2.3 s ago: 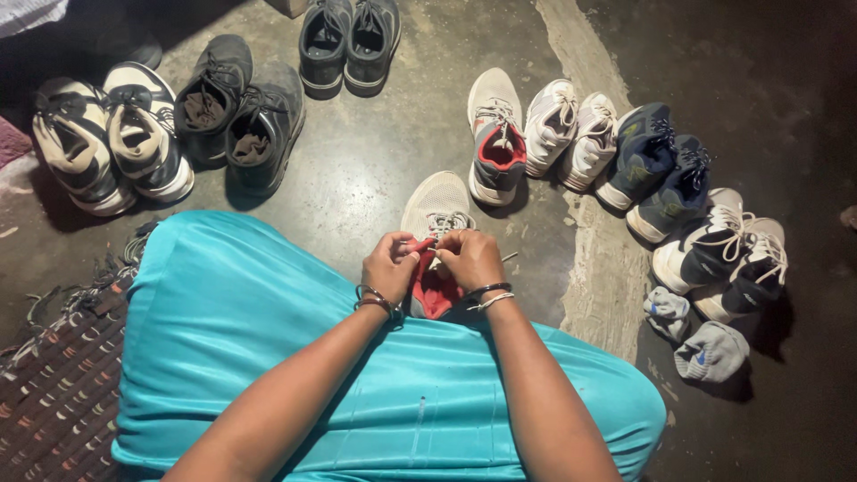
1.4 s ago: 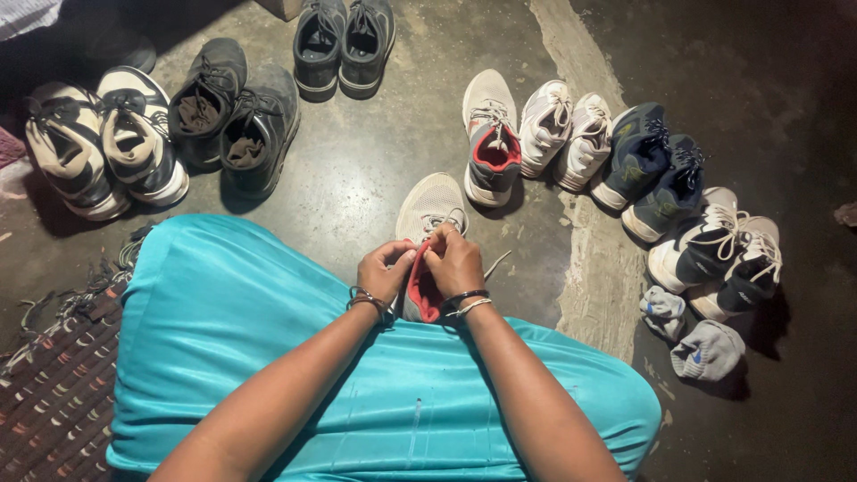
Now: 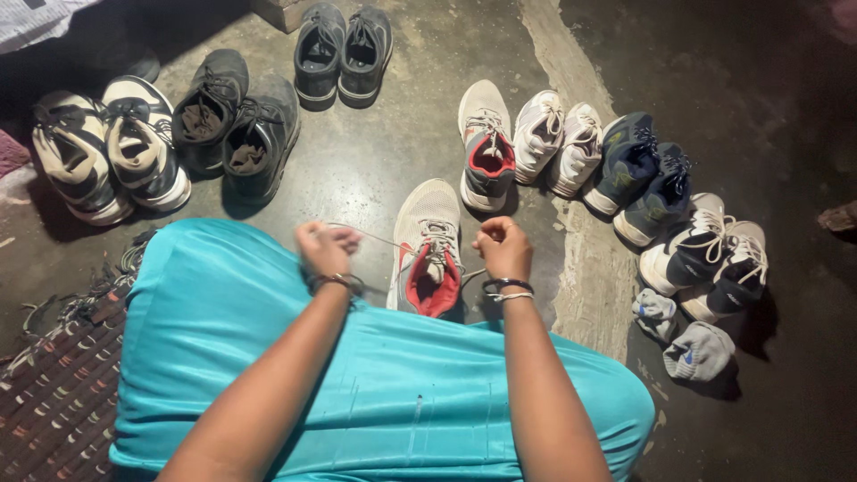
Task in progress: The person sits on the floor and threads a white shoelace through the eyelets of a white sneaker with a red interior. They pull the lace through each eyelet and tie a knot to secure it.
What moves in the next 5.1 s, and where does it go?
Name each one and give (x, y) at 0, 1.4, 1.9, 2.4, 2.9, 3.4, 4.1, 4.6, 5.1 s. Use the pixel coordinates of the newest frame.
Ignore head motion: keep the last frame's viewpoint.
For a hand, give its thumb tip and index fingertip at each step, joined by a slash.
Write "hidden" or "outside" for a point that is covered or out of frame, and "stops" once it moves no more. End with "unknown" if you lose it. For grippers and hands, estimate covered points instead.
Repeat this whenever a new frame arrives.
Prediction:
left hand: (319, 222)/(320, 221) (415, 281)/(410, 248) (403, 278)/(411, 252) (419, 283)/(426, 257) (420, 270)/(421, 260) (421, 275)/(422, 261) (446, 224)/(446, 217) (456, 206)/(460, 191) (455, 235)/(453, 226)
right hand: (481, 233)/(483, 230) (431, 267)/(432, 260) (445, 265)/(445, 253) (442, 265)/(444, 258) (448, 281)/(461, 256) (484, 237)/(468, 248) (462, 248)/(460, 218) (467, 236)/(468, 225) (469, 235)/(463, 230)

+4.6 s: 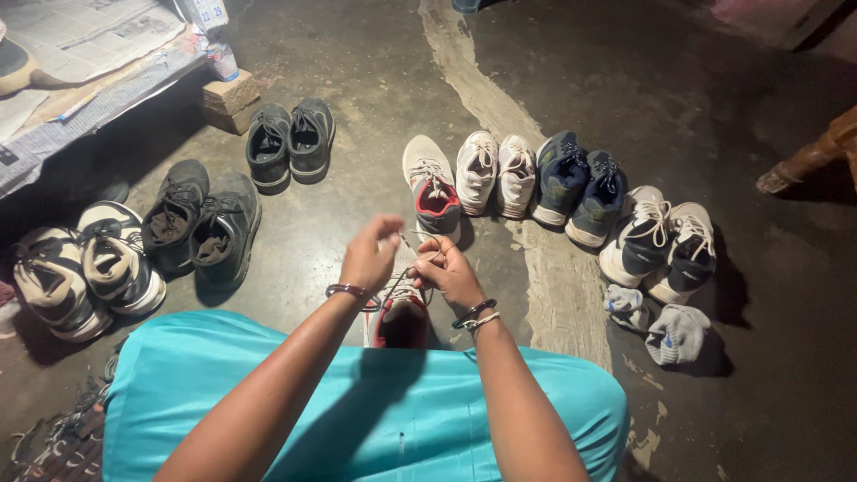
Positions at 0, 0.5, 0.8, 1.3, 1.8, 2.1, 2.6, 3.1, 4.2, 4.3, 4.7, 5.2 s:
left hand: (400, 237)/(402, 222) (404, 262)/(401, 255) (411, 276)/(404, 265) (410, 265)/(418, 254) (371, 262)/(371, 257) (342, 288)/(343, 287) (393, 297)/(384, 293) (387, 290)/(383, 290) (397, 276)/(406, 275) (396, 280)/(409, 269) (396, 293)/(402, 264) (394, 289)/(396, 290)
right hand: (421, 262)/(421, 252) (421, 260)/(416, 257) (420, 264)/(420, 261) (412, 266)/(413, 257) (436, 262)/(437, 270) (468, 285)/(472, 292) (425, 303)/(427, 293) (429, 296)/(430, 292) (408, 277)/(403, 280) stops

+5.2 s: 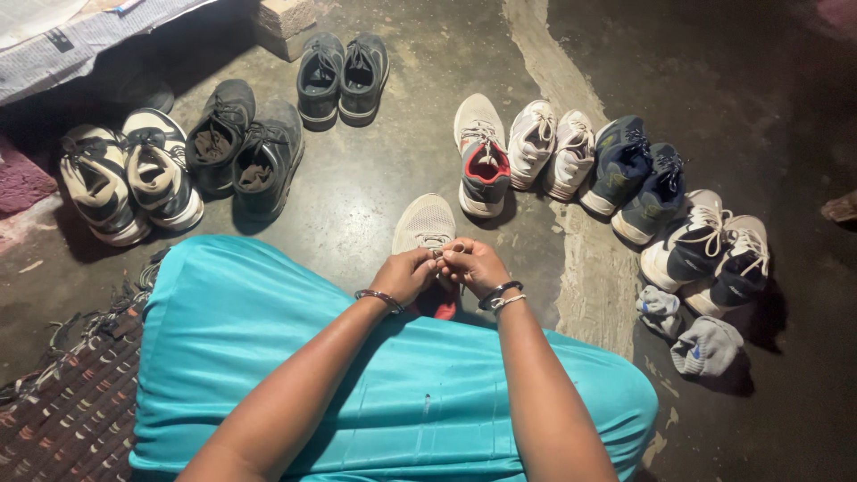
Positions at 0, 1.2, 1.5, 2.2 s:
left hand: (435, 262)/(435, 262) (433, 252)/(433, 272) (435, 253)/(439, 254) (419, 235)/(418, 250)
right hand: (449, 253)/(443, 250) (439, 257)/(450, 250) (441, 261)/(452, 254) (449, 288)/(459, 286)

